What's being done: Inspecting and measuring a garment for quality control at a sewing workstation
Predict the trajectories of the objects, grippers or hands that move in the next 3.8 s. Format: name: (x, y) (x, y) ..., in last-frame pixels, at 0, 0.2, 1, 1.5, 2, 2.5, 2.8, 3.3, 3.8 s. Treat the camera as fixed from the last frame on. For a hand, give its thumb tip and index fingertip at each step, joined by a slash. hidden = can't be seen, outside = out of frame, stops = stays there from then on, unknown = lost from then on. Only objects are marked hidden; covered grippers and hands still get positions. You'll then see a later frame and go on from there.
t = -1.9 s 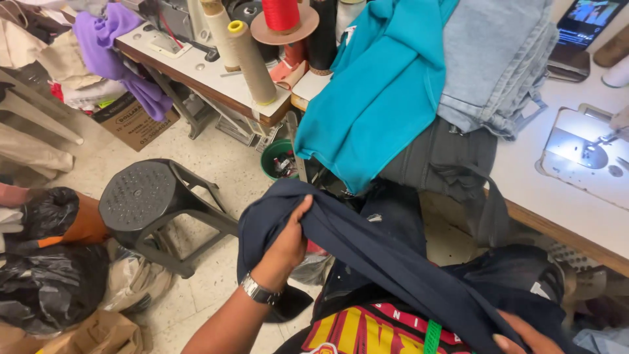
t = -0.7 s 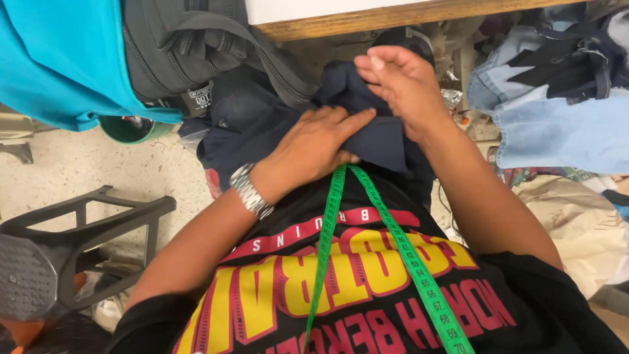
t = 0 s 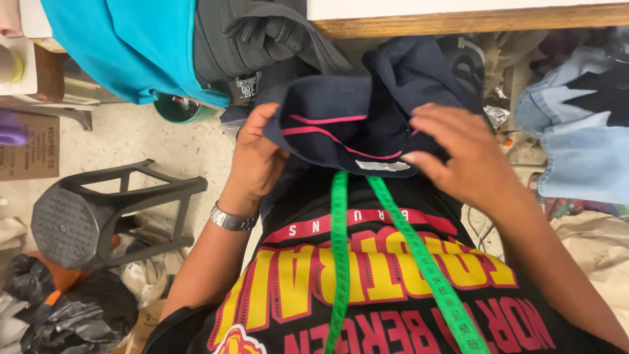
navy garment with pink trim: (364, 113) (358, 114) (340, 126) (341, 122) (333, 128) stops
dark gray zippered fabric with strap: (254, 39) (254, 39) (254, 39) (254, 39) (254, 39) outside outside outside outside
turquoise garment: (128, 49) (128, 49) (128, 49) (128, 49) (128, 49) outside outside outside outside
left hand: (288, 131)/(282, 111) (258, 120)/(251, 105) (302, 162)/(291, 191) (289, 162)/(282, 173) (248, 115)/(218, 79) (253, 24)/outside outside outside outside
right hand: (407, 158)/(411, 122) (389, 175)/(377, 154) (335, 188)/(321, 183) (333, 192)/(312, 190) (338, 140)/(330, 127) (259, 44)/outside (230, 14)/outside outside (265, 23)/outside

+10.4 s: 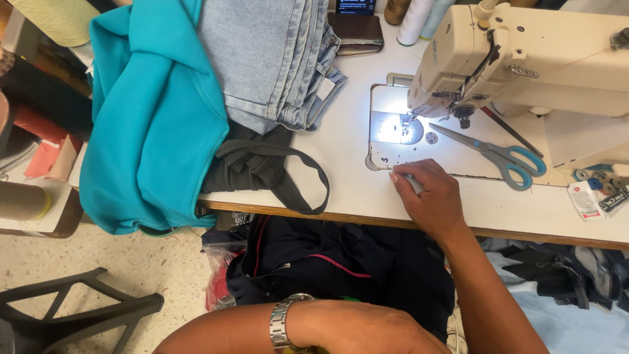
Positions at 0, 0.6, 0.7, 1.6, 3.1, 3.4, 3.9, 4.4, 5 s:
navy garment with pink trim: (334, 262) (334, 262) (334, 262) (336, 267) (330, 270) (331, 268) (344, 275) (331, 309) (320, 321)
left hand: outside outside (408, 342)/(406, 330) (311, 264)/(304, 255) (302, 296)/(301, 276) (302, 302)/(300, 278) (286, 307)/(289, 294) (309, 335)/(306, 328) (270, 322)/(278, 320)
right hand: (394, 175)/(395, 173) (394, 176)/(393, 174) (395, 176)/(394, 174) (405, 194)/(403, 194) (400, 268)/(403, 262) (375, 273)/(383, 249) (461, 262)/(445, 237) (422, 337)/(421, 294) (340, 350)/outside

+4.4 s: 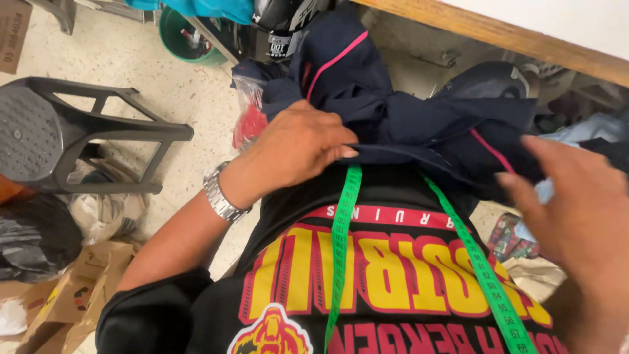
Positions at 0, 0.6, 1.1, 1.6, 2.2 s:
navy garment with pink trim: (393, 118) (380, 118) (387, 122) (399, 119) (396, 119)
left hand: (354, 148)/(351, 143) (313, 123)/(323, 121) (298, 79)/(291, 87) (309, 77)/(298, 85) (307, 79)/(296, 86)
right hand: (482, 182)/(503, 137) (393, 163)/(405, 178) (377, 190)/(366, 183) (371, 188)/(358, 146) (358, 191)/(353, 134)

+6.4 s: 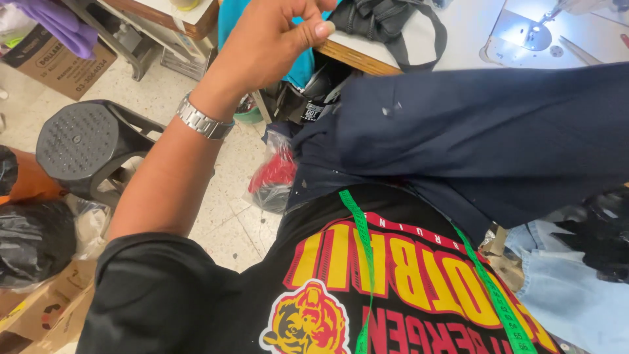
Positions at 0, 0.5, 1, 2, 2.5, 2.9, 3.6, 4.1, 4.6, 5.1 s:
navy garment with pink trim: hidden (422, 181) (401, 175) (394, 157) (407, 164) (402, 159) (392, 155) (404, 149) (406, 164) (416, 165)
left hand: (332, 25)/(311, 40) (397, 125)/(363, 116) (331, 153)/(331, 145) (288, 112)/(291, 100) (359, 187)/(365, 169) (373, 199)/(378, 179) (373, 155)/(385, 148) (403, 163)/(399, 156) (392, 175)/(383, 169) (389, 167)/(378, 167)

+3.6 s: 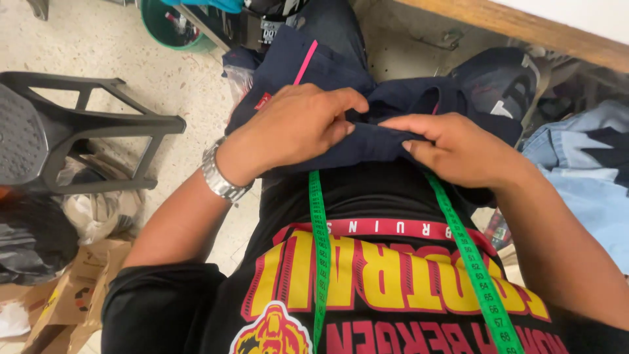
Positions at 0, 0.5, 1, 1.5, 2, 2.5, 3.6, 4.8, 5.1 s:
navy garment with pink trim: (374, 118) (390, 102) (396, 113) (410, 107) (412, 107) (420, 114) (414, 120) (385, 110) (373, 104)
left hand: (345, 127)/(362, 110) (390, 127)/(384, 113) (379, 132)/(365, 129) (375, 119)/(360, 122) (374, 121)/(359, 123) (374, 122)/(357, 124) (375, 130)/(367, 131) (403, 164)/(400, 158) (424, 199)/(403, 187)
right hand: (410, 146)/(378, 125) (417, 120)/(393, 103) outside outside outside outside outside (431, 149)/(430, 138) (409, 152)/(426, 143)

